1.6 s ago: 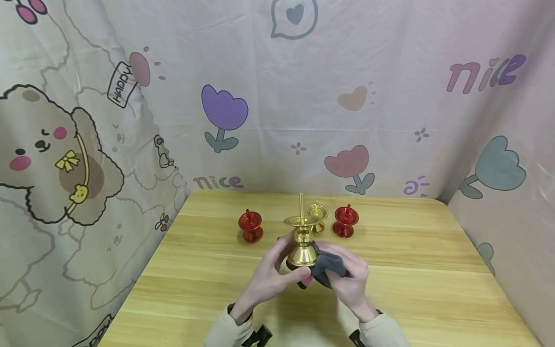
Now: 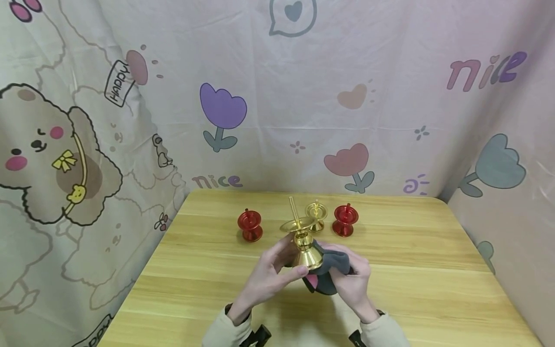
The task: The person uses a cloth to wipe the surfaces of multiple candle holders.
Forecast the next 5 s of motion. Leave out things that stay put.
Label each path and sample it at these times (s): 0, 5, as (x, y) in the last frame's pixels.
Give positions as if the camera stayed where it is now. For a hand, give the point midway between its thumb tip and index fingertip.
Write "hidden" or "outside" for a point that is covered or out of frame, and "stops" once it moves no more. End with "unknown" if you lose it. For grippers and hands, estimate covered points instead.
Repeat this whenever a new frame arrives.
gold candle holder: (304, 240) (286, 215)
dark gray cloth: (327, 268) (341, 259)
left hand: (301, 251) (248, 223)
right hand: (321, 259) (350, 245)

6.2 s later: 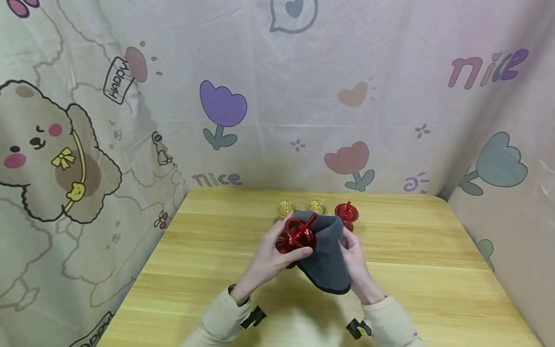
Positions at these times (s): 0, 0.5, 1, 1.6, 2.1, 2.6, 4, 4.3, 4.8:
red candle holder: (295, 238) (298, 245) (300, 248) (301, 253) (304, 252) (302, 255) (301, 255) (304, 244) (305, 251)
dark gray cloth: (325, 253) (318, 260) (322, 263) (323, 266) (326, 265) (325, 270) (319, 258) (324, 250) (324, 255)
left hand: (300, 233) (302, 239) (307, 242) (308, 246) (311, 245) (309, 248) (304, 239) (304, 241) (300, 250)
right hand: (322, 234) (305, 241) (314, 238) (312, 246) (326, 237) (312, 252) (314, 252) (318, 244) (319, 247)

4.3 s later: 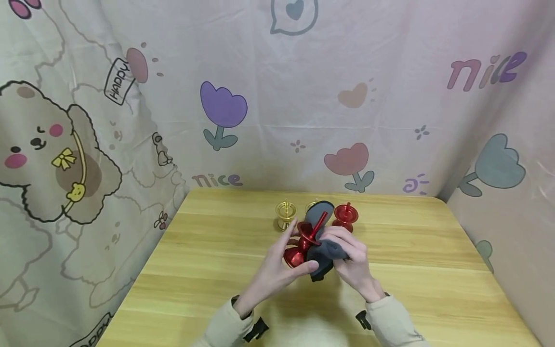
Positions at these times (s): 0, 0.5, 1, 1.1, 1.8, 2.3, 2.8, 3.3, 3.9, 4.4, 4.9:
left hand: (304, 241) (299, 251) (302, 253) (301, 253) (299, 250) (298, 253) (300, 255) (303, 255) (305, 257) (304, 252) (301, 251)

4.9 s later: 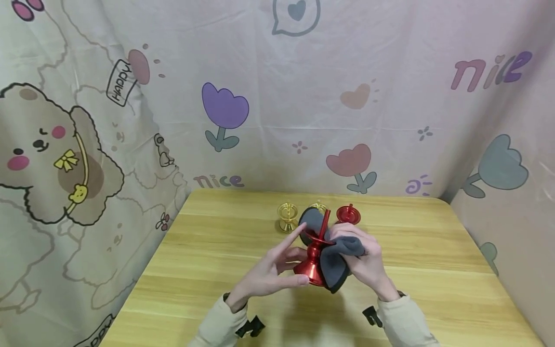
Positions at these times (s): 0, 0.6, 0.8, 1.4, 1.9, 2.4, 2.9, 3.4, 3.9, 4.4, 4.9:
red candle holder: (314, 254) (309, 243) stops
dark gray cloth: (334, 255) (334, 257) (329, 259) (328, 261) (328, 260) (325, 260) (323, 260) (328, 260) (328, 261) (325, 262) (324, 264)
left hand: (303, 254) (303, 248) (303, 246) (299, 245) stops

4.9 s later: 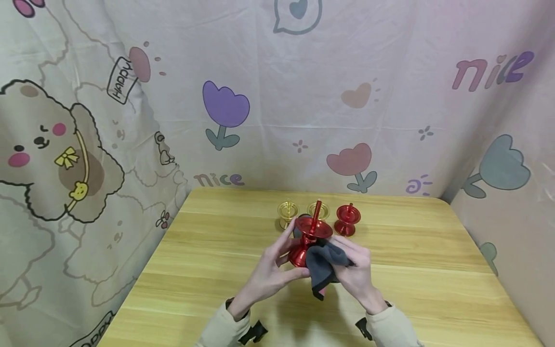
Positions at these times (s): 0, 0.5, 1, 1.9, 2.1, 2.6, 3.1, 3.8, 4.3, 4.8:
red candle holder: (307, 242) (308, 242) (305, 241) (308, 241) (307, 240) (302, 234) (301, 234) (300, 233) stops
left hand: (298, 245) (296, 243) (296, 247) (295, 244) (297, 244) (291, 237) stops
right hand: (320, 248) (319, 246) (320, 248) (320, 247) (318, 247) (315, 253) (316, 255) (317, 251) (311, 255) (310, 254)

